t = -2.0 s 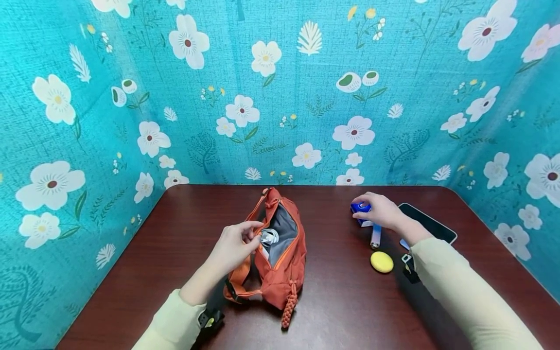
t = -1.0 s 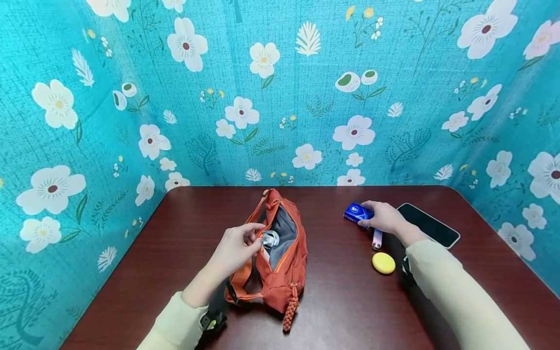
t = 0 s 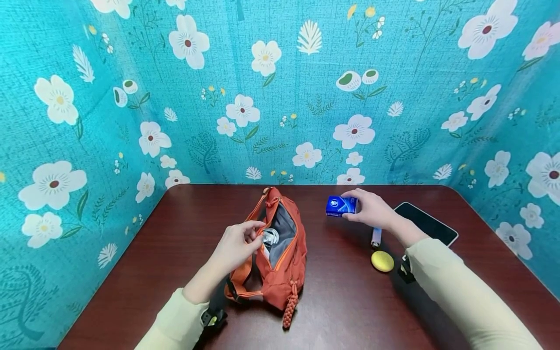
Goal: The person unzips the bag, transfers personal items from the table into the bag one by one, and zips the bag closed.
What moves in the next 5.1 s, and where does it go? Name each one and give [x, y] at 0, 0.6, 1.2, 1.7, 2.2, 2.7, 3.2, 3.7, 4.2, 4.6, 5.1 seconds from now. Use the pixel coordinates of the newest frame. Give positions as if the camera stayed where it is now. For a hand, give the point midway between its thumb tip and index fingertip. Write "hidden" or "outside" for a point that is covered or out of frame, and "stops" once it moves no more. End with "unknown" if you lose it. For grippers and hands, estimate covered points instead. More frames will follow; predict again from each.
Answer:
small blue box: [341, 206] [303, 209] [287, 219] [285, 214] [284, 214] [283, 215] [284, 217] [281, 222] stops
right hand: [348, 207] [311, 211] [293, 220] [290, 214] [286, 214] [291, 215] [291, 221] [291, 220] [289, 222] [290, 220] [321, 214]

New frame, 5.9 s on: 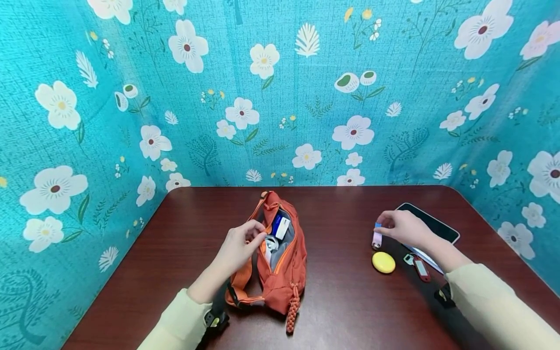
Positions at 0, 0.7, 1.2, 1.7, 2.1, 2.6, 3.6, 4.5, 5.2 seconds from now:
blue and pink lighter: [377, 236] [376, 235] [367, 233] [366, 233] [367, 233] [362, 224] [315, 219] [283, 240] [277, 243]
right hand: [382, 229] [379, 233] [372, 234] [372, 235] [375, 238] [370, 228] [320, 224] [289, 241] [288, 237]

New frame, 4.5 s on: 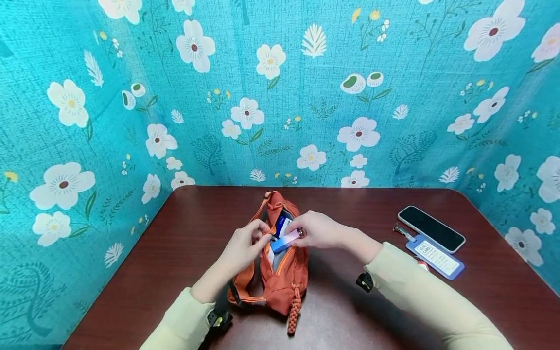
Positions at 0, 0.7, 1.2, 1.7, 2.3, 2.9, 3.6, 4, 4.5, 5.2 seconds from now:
round yellow case: [387, 265] [387, 265] [387, 265] [387, 265] [387, 265] [387, 265] [387, 265] [386, 265] [386, 264] [371, 249]
right hand: [293, 242] [291, 238] [287, 245] [292, 240] [315, 233] [357, 242] [386, 258] [388, 266] [385, 269] [372, 252]

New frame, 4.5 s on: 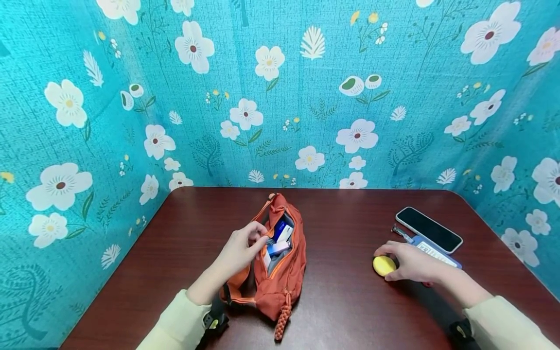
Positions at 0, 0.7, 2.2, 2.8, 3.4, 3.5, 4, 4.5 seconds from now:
round yellow case: [384, 265] [370, 250] [313, 224] [295, 228] [283, 237] stops
right hand: [384, 270] [371, 253] [314, 227] [297, 230] [286, 237] stops

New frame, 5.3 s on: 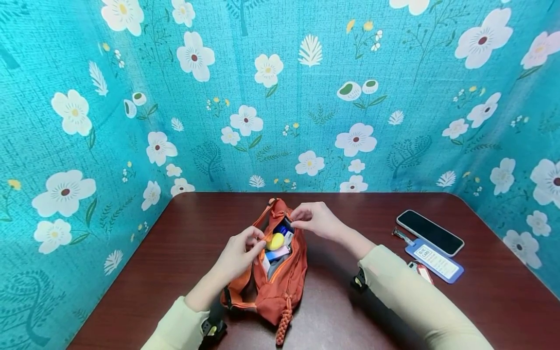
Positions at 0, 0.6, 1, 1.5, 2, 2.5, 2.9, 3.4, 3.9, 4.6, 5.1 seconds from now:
left hand: [270, 243] [270, 243] [270, 243] [270, 243] [270, 243] [270, 243] [273, 245] [271, 224] [283, 206] [286, 212] [284, 211]
right hand: [295, 223] [288, 212] [285, 217] [287, 220] [290, 214] [292, 210] [294, 208] [294, 209] [294, 210] [292, 213] [294, 222]

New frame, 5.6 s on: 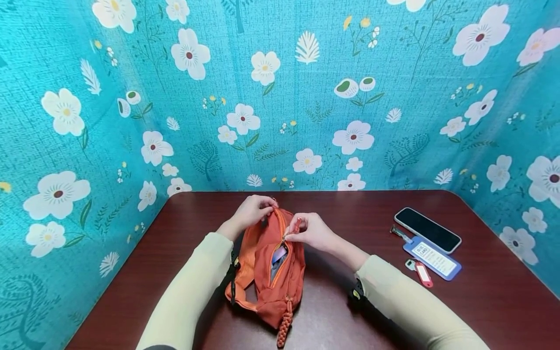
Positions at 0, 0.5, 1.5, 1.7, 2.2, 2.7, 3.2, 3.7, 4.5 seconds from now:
left hand: [281, 209] [281, 221] [282, 219] [283, 219] [284, 220] [284, 220] [284, 221] [284, 222] [279, 240]
right hand: [292, 237] [290, 236] [288, 263] [287, 274] [286, 283] [288, 273] [279, 287] [282, 278] [311, 270]

